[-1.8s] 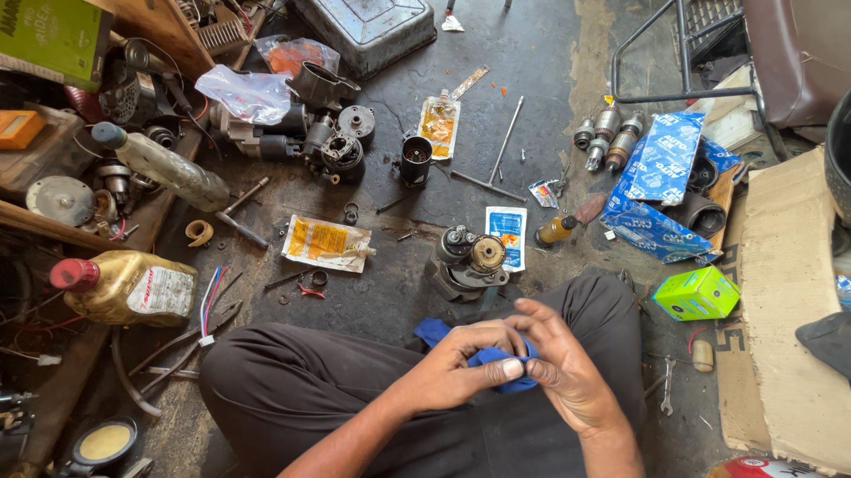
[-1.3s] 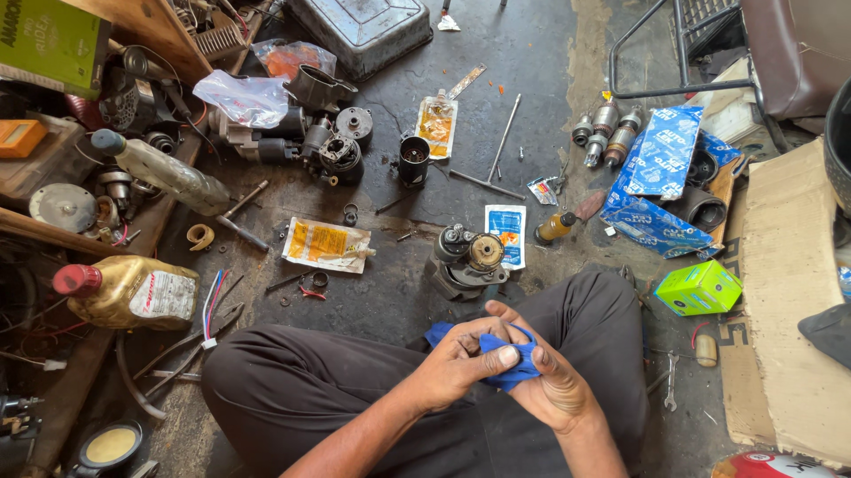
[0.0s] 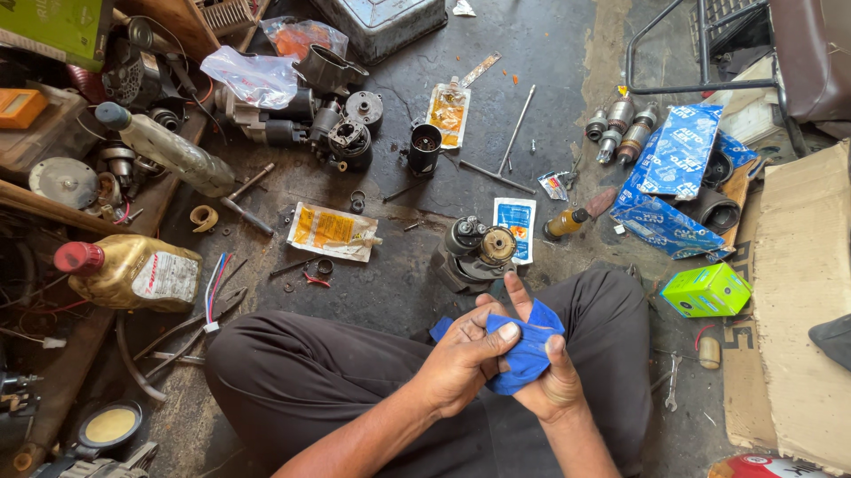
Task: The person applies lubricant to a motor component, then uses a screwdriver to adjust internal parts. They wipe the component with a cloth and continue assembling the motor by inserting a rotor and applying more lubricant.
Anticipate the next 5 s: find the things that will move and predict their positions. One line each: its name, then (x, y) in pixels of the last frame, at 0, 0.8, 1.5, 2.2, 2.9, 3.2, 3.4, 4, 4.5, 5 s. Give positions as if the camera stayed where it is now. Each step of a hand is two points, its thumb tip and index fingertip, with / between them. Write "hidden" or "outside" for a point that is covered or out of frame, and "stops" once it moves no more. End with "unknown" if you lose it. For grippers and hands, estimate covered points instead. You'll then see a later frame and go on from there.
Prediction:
blue cloth: (519, 349) (501, 359) (458, 323) (449, 306) (484, 325) (493, 318) (491, 324) (485, 339) (479, 339) (480, 333)
left hand: (512, 327)/(503, 335) (507, 327)/(503, 338) (505, 328)/(491, 314) (482, 308)/(474, 283) (486, 302)/(483, 289) (492, 308)/(494, 299) (489, 296)/(490, 291) (483, 328)/(466, 298) (488, 328)/(470, 286) (472, 348)/(460, 342)
right hand: (562, 343)/(507, 280) (557, 352)/(498, 284) (673, 358)/(580, 305) (535, 313)/(535, 338) (508, 338)/(496, 319) (516, 330)/(510, 310) (530, 320)/(525, 313) (516, 310)/(503, 308) (496, 309)/(492, 322) (510, 291)/(506, 289)

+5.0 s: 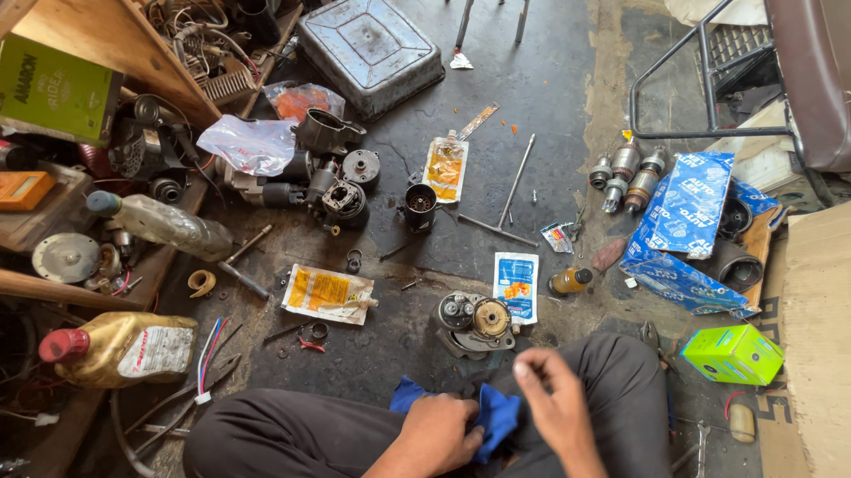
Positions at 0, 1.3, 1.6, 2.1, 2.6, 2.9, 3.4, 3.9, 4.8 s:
right hand: (521, 369)/(517, 364) (479, 335)/(506, 303) (477, 337)/(507, 298) (478, 334)/(506, 307) (469, 349)/(512, 302) (481, 344)/(511, 305) (473, 344)/(512, 297) (478, 342)/(517, 301) (493, 345)/(534, 306)

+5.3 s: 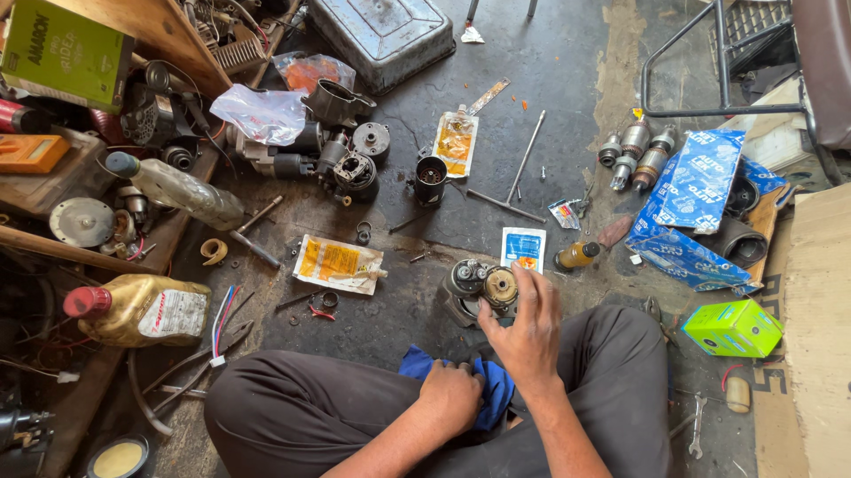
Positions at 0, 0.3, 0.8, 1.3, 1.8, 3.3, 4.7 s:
blue cloth: (484, 386) (484, 386) (485, 386) (473, 388) (477, 392) (435, 365) (435, 365)
left hand: (479, 404)/(471, 385) (478, 404)/(471, 385) (478, 403)/(471, 385) (451, 344)/(433, 320) (466, 408)/(461, 359) (471, 306)/(466, 261) (472, 307)/(467, 262)
right hand: (485, 303)/(519, 267) (496, 312)/(530, 269) (498, 312)/(526, 266) (539, 318)/(550, 305) (476, 371)/(483, 367) (492, 309)/(502, 267) (489, 309)/(506, 269)

